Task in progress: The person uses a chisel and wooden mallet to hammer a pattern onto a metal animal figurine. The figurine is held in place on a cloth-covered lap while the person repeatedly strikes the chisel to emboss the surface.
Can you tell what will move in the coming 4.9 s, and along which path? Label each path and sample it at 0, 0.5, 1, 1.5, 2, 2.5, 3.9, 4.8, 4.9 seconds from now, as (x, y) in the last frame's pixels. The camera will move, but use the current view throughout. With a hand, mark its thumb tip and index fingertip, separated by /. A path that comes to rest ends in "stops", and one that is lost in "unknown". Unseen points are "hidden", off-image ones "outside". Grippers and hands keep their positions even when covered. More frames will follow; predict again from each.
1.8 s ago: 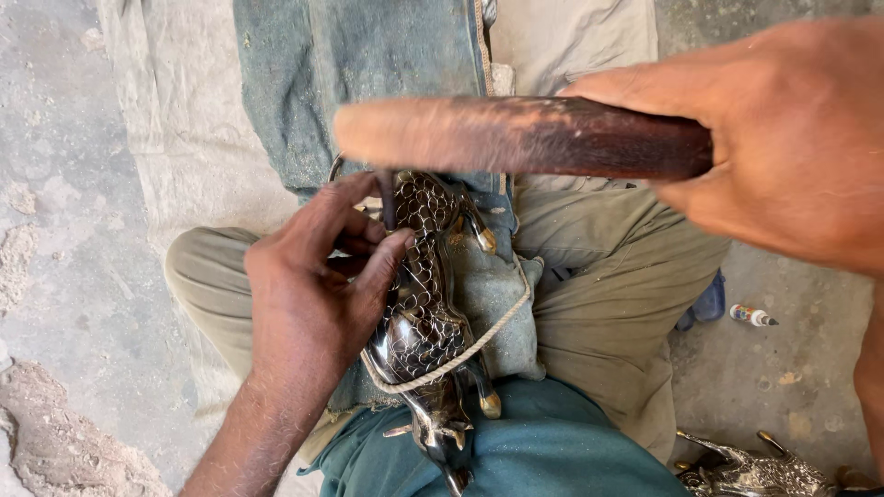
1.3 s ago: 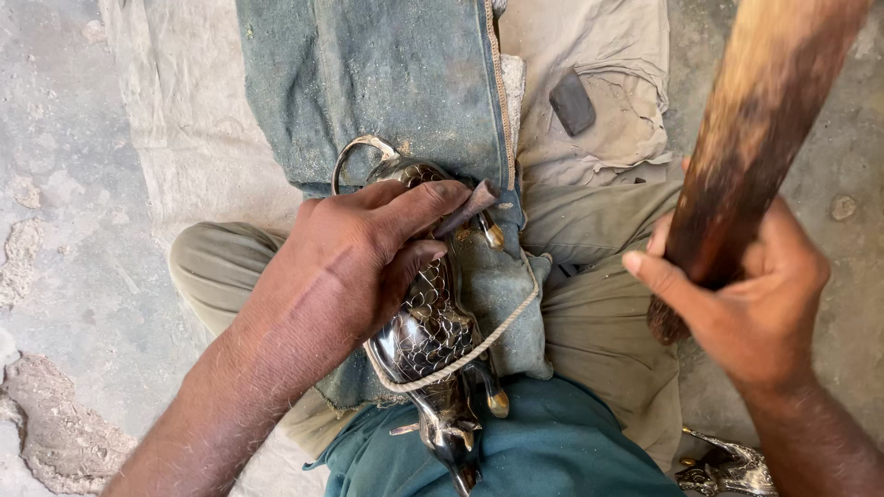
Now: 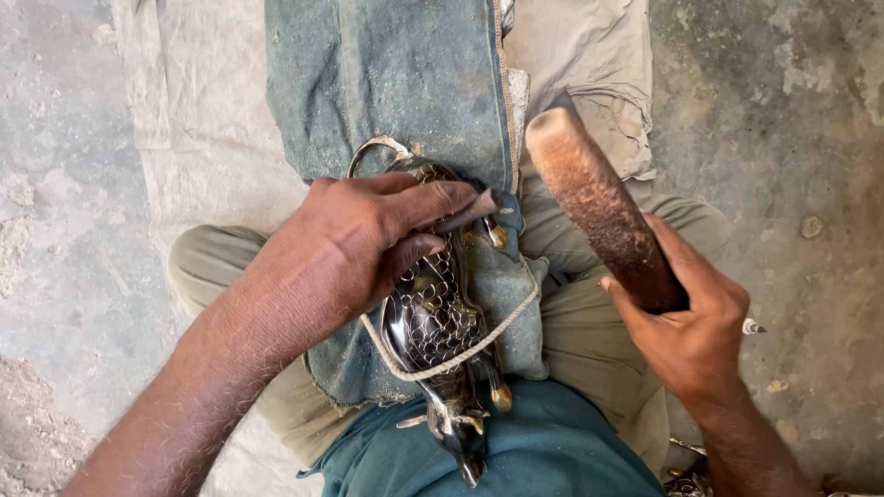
wooden mallet stick: (612, 221) (605, 197) (609, 51) (427, 109) (448, 68) (581, 161) (514, 57) (610, 78) (513, 156)
small metal chisel: (463, 215) (444, 202) (380, 192) (350, 205) (377, 197) (414, 191) (372, 214) (395, 206) (407, 207)
left hand: (445, 244)/(477, 192) (442, 239)/(449, 187) (405, 239)/(374, 180) (390, 233)/(346, 203) (408, 235)/(366, 182) (421, 235)/(417, 175) (404, 255)/(369, 205) (417, 251)/(387, 188) (420, 255)/(401, 193)
right hand: (614, 288)/(651, 233) (625, 259)/(639, 199) (576, 135)/(560, 41) (563, 122)/(500, 65) (594, 124)/(545, 54) (658, 229)/(654, 147) (554, 147)/(517, 63) (580, 172)/(579, 123) (613, 211)/(601, 162)

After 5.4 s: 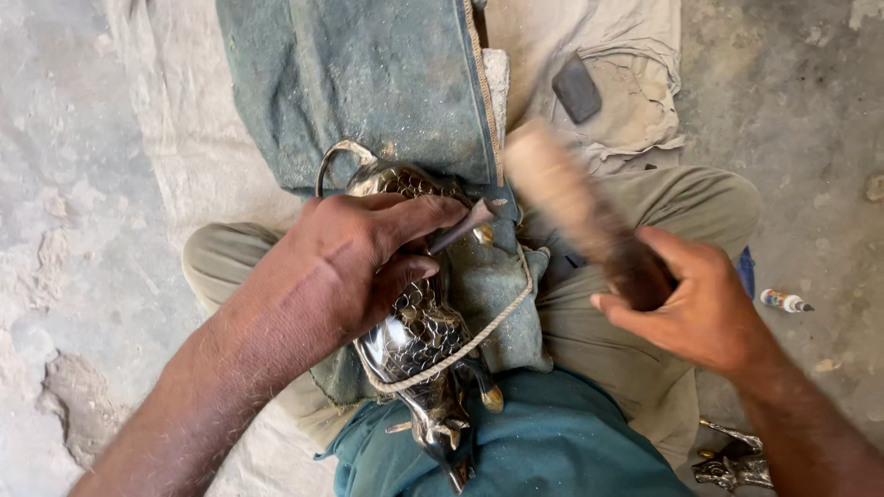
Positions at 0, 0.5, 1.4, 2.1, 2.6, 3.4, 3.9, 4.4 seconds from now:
wooden mallet stick: (594, 224) (690, 313) (630, 142) (448, 126) (445, 132) (467, 127) (545, 170) (630, 262)
small metal chisel: (459, 228) (478, 279) (436, 214) (378, 213) (354, 224) (375, 210) (440, 219) (477, 257)
left hand: (441, 271)/(466, 212) (453, 296)/(507, 269) (427, 259)/(435, 202) (398, 267)/(375, 209) (383, 265)/(351, 227) (398, 259)/(373, 210) (431, 264)/(433, 210) (442, 289)/(481, 242)
right hand: (609, 301)/(624, 273) (597, 347)/(621, 337) (602, 243)/(626, 177) (566, 168)/(495, 94) (546, 128)/(531, 81) (590, 168)/(519, 86) (601, 269)/(597, 205) (590, 319)/(607, 299)

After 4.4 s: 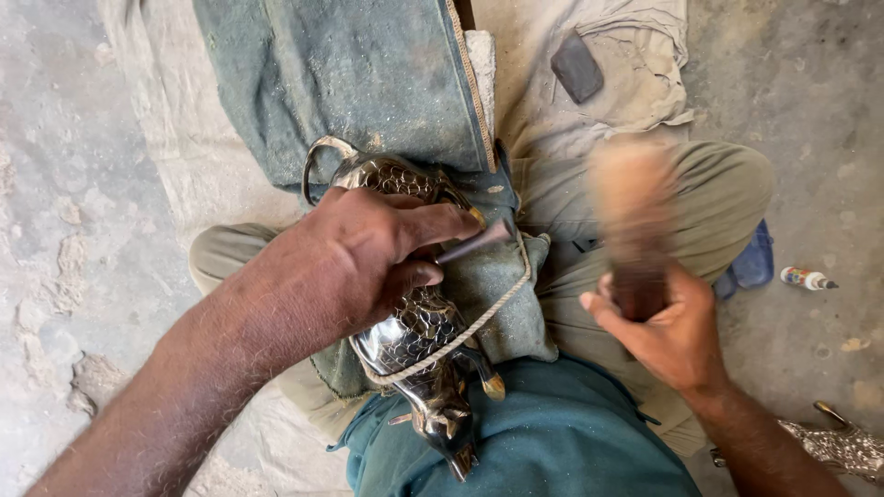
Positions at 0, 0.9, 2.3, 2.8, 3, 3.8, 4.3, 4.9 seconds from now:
wooden mallet stick: (635, 242) (741, 193) (585, 130) (688, 195) (679, 214) (638, 213) (632, 233) (603, 248)
small metal chisel: (472, 244) (418, 207) (413, 204) (296, 199) (304, 233) (276, 199) (392, 136) (455, 160)
left hand: (439, 279)/(477, 228) (427, 256)/(420, 203) (420, 250)/(409, 208) (331, 240)/(306, 201) (339, 275)/(312, 235) (323, 237)/(290, 200) (392, 188)/(398, 142) (423, 188)/(462, 157)
right hand: (597, 302)/(613, 281) (629, 281)/(649, 256) (649, 176)/(636, 81) (648, 247)/(664, 229) (646, 254)/(659, 229) (608, 245)/(647, 200) (602, 259)/(624, 223) (540, 324)/(558, 301)

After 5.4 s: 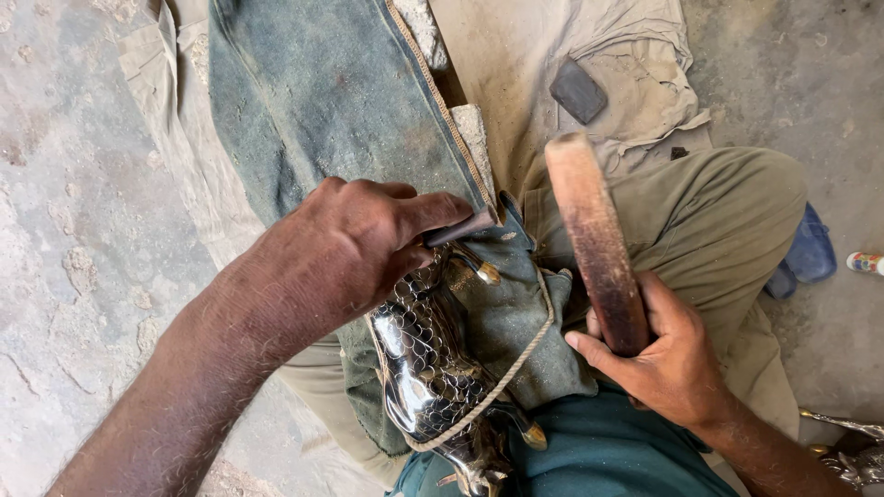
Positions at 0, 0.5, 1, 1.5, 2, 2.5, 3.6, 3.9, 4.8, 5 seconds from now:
wooden mallet stick: (602, 260) (537, 151) (473, 164) (475, 184) (522, 87) (641, 208) (589, 306) (597, 302) (657, 276) (645, 244)
small metal chisel: (459, 229) (391, 204) (345, 219) (353, 237) (367, 202) (432, 214) (479, 263) (479, 269) (468, 240) (461, 219)
left hand: (437, 246)/(475, 215) (397, 236)/(396, 198) (373, 238)/(349, 240) (379, 249)/(355, 240) (389, 243)/(363, 212) (410, 249)/(427, 211) (449, 261)/(483, 265) (447, 253)/(461, 239) (446, 235)/(496, 225) (416, 231)/(443, 220)
right hand: (576, 343)/(593, 296) (600, 255)/(618, 210) (607, 223)/(629, 165) (619, 233)/(644, 189) (632, 195)/(668, 156) (588, 324)/(604, 248) (585, 358)/(602, 316) (588, 352)/(604, 321) (601, 330)/(619, 305) (605, 312)/(619, 277)

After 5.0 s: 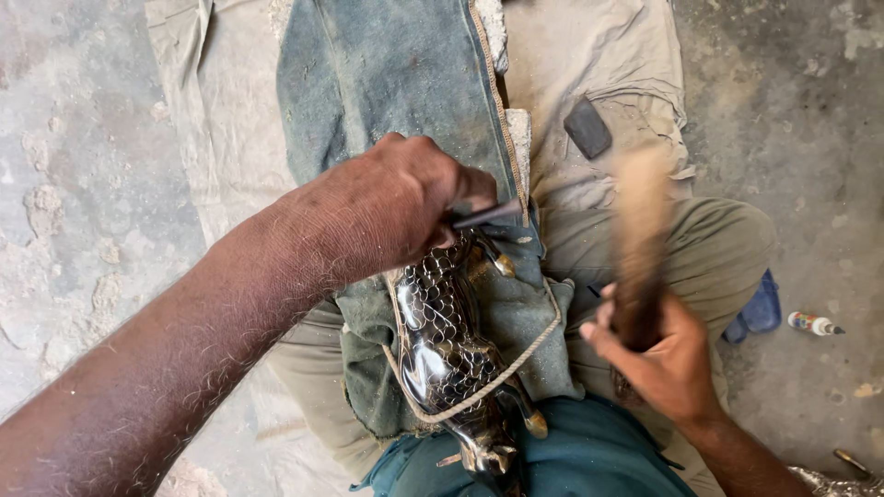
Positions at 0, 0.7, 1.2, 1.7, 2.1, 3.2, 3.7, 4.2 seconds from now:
wooden mallet stick: (638, 269) (633, 168) (570, 119) (546, 104) outside (639, 267) (627, 294) (618, 292)
small metal chisel: (483, 217) (455, 188) (398, 180) (386, 185) (375, 191) (478, 219) (491, 235) (495, 244)
left hand: (441, 220)/(464, 216) (438, 229)/(454, 183) (419, 228)/(400, 181) (416, 231)/(387, 199) (412, 226)/(377, 223) (462, 239)/(498, 205) (455, 225)/(518, 223) (468, 223)/(524, 235)
right hand: (593, 328)/(610, 297) (660, 268)/(660, 169) (645, 146)/(600, 45) (660, 139)/(570, 80) (643, 128)/(577, 46) (584, 331)/(605, 296) (576, 359)/(588, 330) (585, 353)/(593, 323)

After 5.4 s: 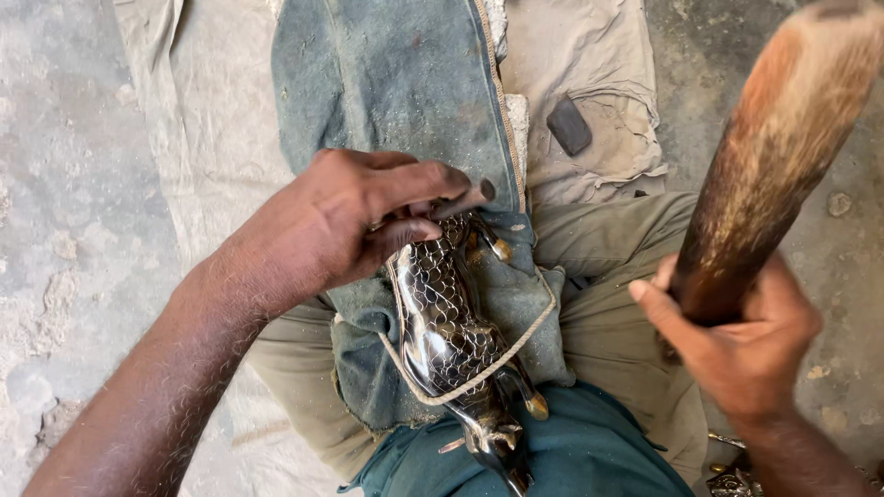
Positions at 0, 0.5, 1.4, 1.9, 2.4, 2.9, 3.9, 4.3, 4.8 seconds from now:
wooden mallet stick: (753, 186) (608, 84) outside (629, 70) (727, 153) (691, 175) (712, 221) (790, 263) (753, 264)
small metal chisel: (460, 203) (407, 180) (365, 181) (351, 189) (439, 169) (467, 184) (479, 206) (478, 217) (461, 194)
left hand: (439, 235)/(462, 196) (421, 224)/(410, 167) (401, 209)/(374, 195) (384, 216)/(361, 184) (436, 217)/(438, 168) (447, 224)/(463, 167) (460, 231)/(485, 191) (454, 241)/(478, 203) (460, 223)/(477, 195)
right hand: (638, 283)/(676, 256) (670, 194)/(652, 95) (565, 53)/(595, 48) (621, 165)/(621, 96) (638, 270)/(660, 227) (634, 276)/(650, 226) (621, 309)/(645, 280) (648, 304)/(676, 283) (626, 304)/(650, 291)

